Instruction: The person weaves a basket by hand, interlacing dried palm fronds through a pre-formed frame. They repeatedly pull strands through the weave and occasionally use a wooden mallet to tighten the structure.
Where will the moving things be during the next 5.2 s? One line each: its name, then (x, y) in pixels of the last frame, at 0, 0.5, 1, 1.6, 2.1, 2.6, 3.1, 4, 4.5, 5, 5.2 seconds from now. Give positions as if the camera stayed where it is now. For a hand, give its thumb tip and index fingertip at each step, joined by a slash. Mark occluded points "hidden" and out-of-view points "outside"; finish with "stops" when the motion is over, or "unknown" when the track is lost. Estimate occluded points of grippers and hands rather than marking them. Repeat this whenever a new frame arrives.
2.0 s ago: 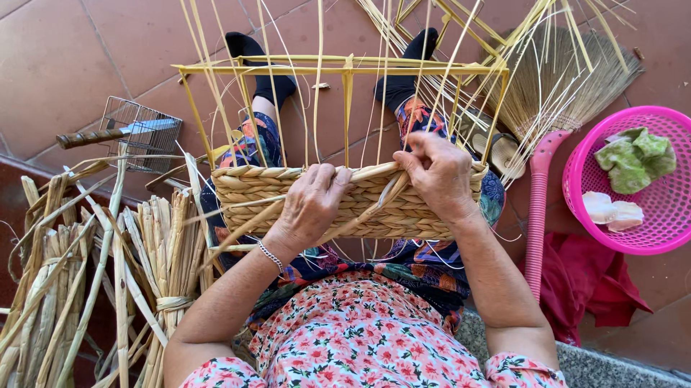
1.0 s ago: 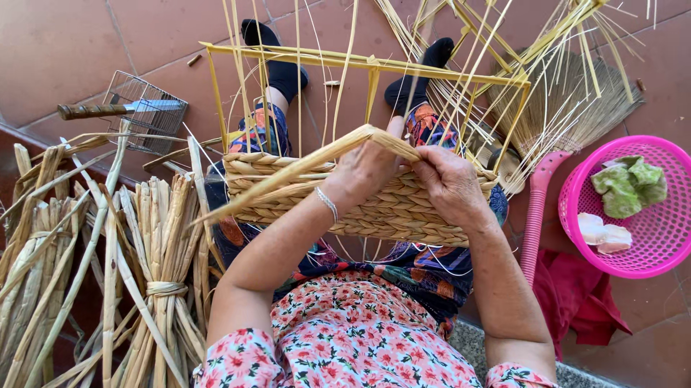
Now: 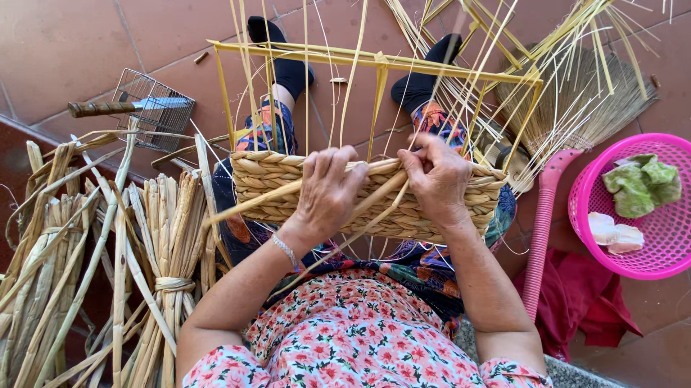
left hand: (371, 188)/(366, 170) (325, 168)/(328, 151) (390, 141)/(383, 138) (345, 170)/(349, 144) (341, 210)/(343, 171) (350, 145)/(344, 119) (372, 129)/(364, 103) (277, 158)/(279, 162) (245, 150)/(249, 148) (172, 158)/(206, 149) (208, 172)/(218, 173)
right hand: (402, 154)/(413, 140) (393, 174)/(388, 153) (402, 161)/(401, 149) (383, 168)/(381, 159) (375, 148)/(381, 129) (375, 151)/(382, 132) (362, 155)/(369, 150) (356, 146)/(372, 130) (358, 152)/(380, 130) (374, 156)/(378, 138) (370, 186)/(354, 163)

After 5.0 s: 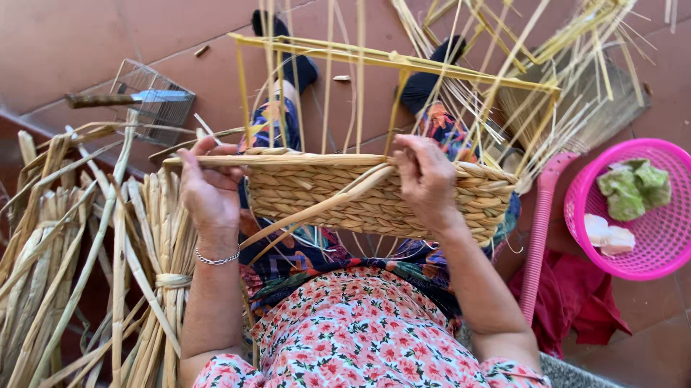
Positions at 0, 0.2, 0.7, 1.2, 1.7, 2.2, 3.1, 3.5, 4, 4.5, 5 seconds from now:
woven basket on yellow frame: (380, 176) (374, 177) (370, 177) (375, 175) (374, 177) (367, 177) stops
left hand: (183, 152)/(218, 144) (221, 168)/(230, 168) (343, 175)/(342, 158) (342, 174)/(349, 171) (320, 171)/(322, 155) (296, 173)/(294, 160) (307, 169)/(327, 168) (298, 163)/(298, 142) (246, 187)/(241, 164) (279, 166)/(273, 154) (314, 137)/(304, 135)
right hand: (390, 155)/(395, 137) (385, 184)/(370, 162) (374, 166)/(372, 152) (365, 155)/(364, 146) (357, 151)/(362, 147) (346, 163)/(338, 151) (339, 149)/(339, 146) (330, 156)/(335, 153) (340, 141)/(351, 115) (323, 166)/(320, 149) (338, 145)/(339, 141)

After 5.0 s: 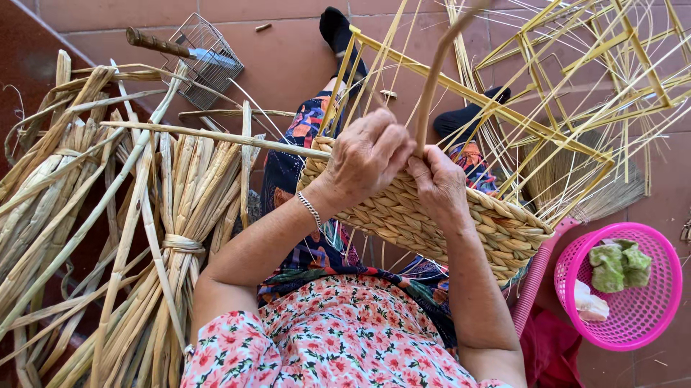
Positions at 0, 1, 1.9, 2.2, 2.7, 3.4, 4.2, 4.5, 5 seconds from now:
left hand: (404, 145)/(396, 141) (344, 155)/(346, 142) (380, 127)/(374, 124) (373, 163)/(375, 156) (333, 159)/(323, 142) (354, 141)/(354, 133) (357, 165)/(359, 160) (326, 139)/(316, 116) (323, 177)/(329, 139)
right hand: (411, 158)/(411, 154) (392, 150)/(397, 147) (392, 149)/(392, 139) (378, 149)/(377, 142) (377, 137)/(383, 138) (369, 144)/(369, 136) (362, 144)/(365, 132) (359, 140)/(361, 138) (351, 133)/(346, 120)

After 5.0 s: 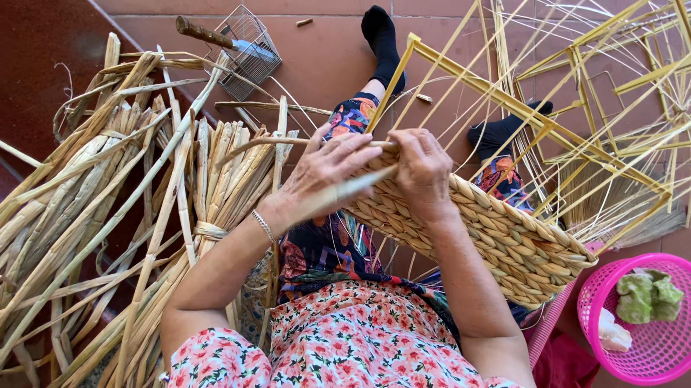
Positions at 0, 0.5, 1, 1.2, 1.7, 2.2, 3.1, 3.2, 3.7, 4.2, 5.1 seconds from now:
woven basket on yellow frame: (475, 211) (470, 212) (470, 209) (470, 208) (465, 207) stops
left hand: (367, 184)/(380, 148) (396, 132)/(390, 128) (377, 138)/(366, 120) (361, 135)/(351, 127) (349, 164)/(351, 138) (373, 106)/(372, 98) (374, 126)/(377, 138) (369, 129)/(370, 135) (341, 126)/(340, 102) (340, 87)/(348, 85) (361, 131)/(362, 124)
right hand: (400, 143)/(398, 129) (406, 150)/(409, 137) (389, 145)/(387, 137) (391, 138)/(392, 136) (379, 138)/(376, 124) (391, 128)/(406, 115) (358, 139)/(373, 137) (369, 140)/(381, 129) (385, 147)/(388, 134) (387, 145)/(389, 128) (398, 129)/(394, 126)

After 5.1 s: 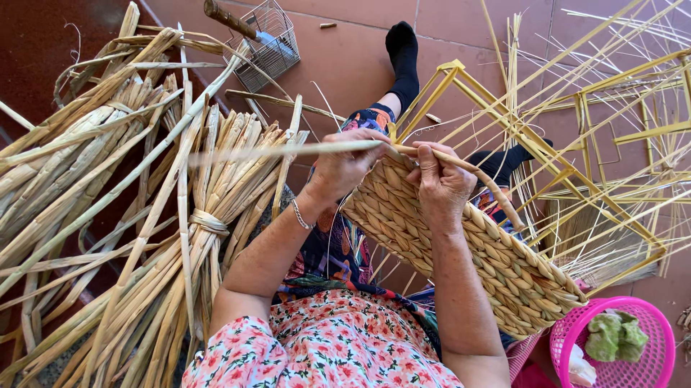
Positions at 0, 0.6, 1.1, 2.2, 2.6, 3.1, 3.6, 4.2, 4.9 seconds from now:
left hand: (386, 145)/(387, 139) (390, 133)/(376, 127) (395, 146)/(397, 157) (398, 141)/(398, 131) (415, 158)/(427, 147) (412, 154)/(412, 148) (416, 152)/(421, 141) (411, 167)/(408, 157) (430, 111)/(428, 101)
right hand: (422, 148)/(418, 145) (438, 143)/(433, 130) (423, 158)/(420, 144) (428, 152)/(428, 146) (394, 230)/(388, 214) (406, 195)/(423, 168) (425, 170)/(425, 154) (423, 172)/(447, 135) (438, 195)/(437, 200)

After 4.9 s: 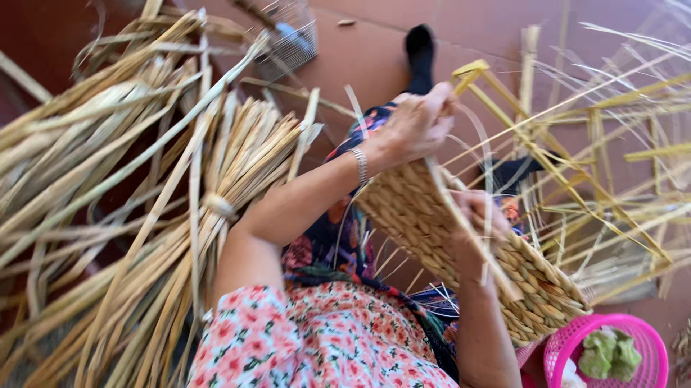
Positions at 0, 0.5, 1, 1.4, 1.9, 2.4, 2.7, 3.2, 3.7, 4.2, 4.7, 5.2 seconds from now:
woven basket on yellow frame: (480, 235) (463, 218) (479, 231) (479, 231) (479, 231) (482, 240) (486, 234) (486, 225) (492, 225) (492, 225) (497, 232) (494, 233)
long pale green dried stalk: (146, 156) (146, 156) (92, 177) (202, 203) (435, 252) (544, 313) (596, 342) (614, 270) (604, 278) (599, 278) (591, 279) (594, 294)
left hand: (451, 108)/(450, 99) (369, 85)/(372, 84) (184, 102)/(173, 98) (252, 177)/(245, 168) (385, 230)/(387, 210) (446, 146)/(446, 134) (432, 141)/(444, 132) (454, 118)/(464, 115) (381, 88)/(381, 84) (404, 91)/(407, 79) (428, 154)/(429, 148) (433, 150)/(434, 140)
right hand: (452, 192)/(451, 197) (550, 238)/(518, 239) unknown

